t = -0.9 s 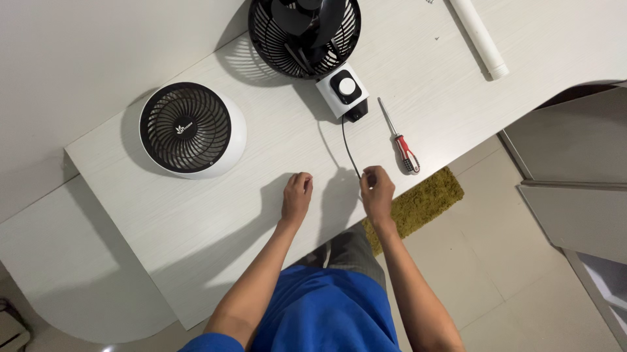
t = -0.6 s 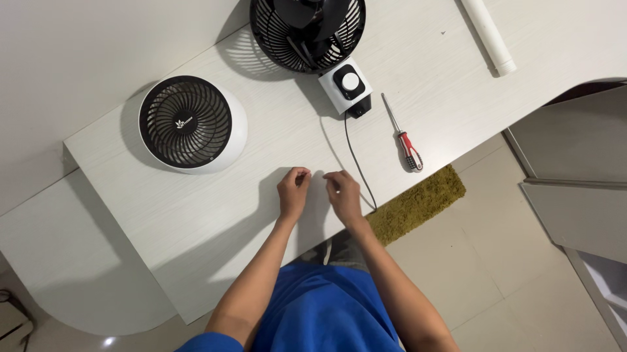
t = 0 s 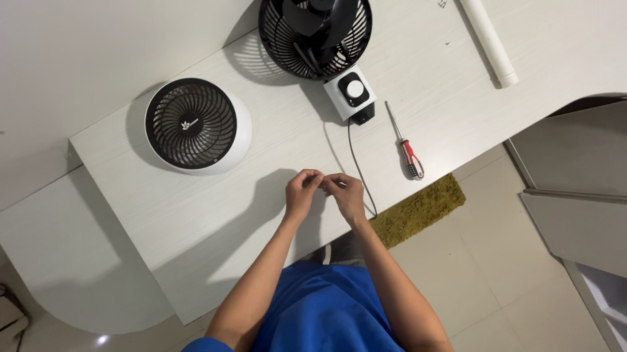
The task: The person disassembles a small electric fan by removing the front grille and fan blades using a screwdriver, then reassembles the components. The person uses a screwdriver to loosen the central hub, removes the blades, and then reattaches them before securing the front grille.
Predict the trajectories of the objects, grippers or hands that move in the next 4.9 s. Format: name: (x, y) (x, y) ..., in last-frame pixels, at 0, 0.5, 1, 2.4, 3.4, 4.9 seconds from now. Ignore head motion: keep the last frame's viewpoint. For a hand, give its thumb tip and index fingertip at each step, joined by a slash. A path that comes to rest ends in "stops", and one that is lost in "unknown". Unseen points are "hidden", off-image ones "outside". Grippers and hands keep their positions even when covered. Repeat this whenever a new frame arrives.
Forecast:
small metal screw: (324, 179) (386, 155) (489, 82) (491, 31) (489, 28) (491, 34)
small metal screw: (321, 178) (373, 159) (450, 97) (447, 63) (450, 62) (444, 69)
left hand: (320, 177)/(322, 177) (370, 158)/(368, 158) (447, 102)/(447, 100) (443, 73)/(442, 60) (444, 68)/(442, 66) (433, 76)/(436, 72)
right hand: (325, 179)/(323, 179) (378, 161)/(375, 161) (462, 102)/(460, 104) (458, 66)/(462, 69) (454, 66)/(458, 61) (458, 76)/(463, 71)

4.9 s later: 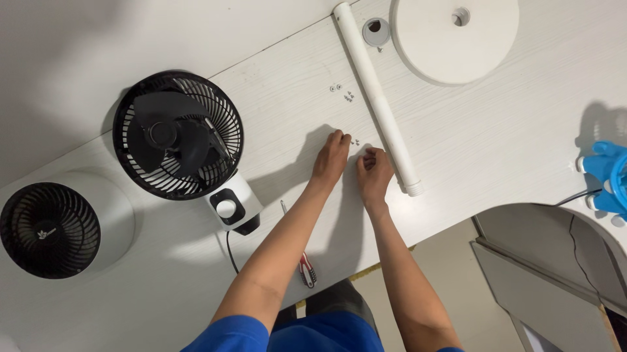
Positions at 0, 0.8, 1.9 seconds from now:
left hand: (342, 147)/(345, 143) (349, 147)/(349, 144) (329, 186)/(326, 175)
right hand: (360, 157)/(367, 151) (360, 157)/(367, 153) (340, 185)/(348, 174)

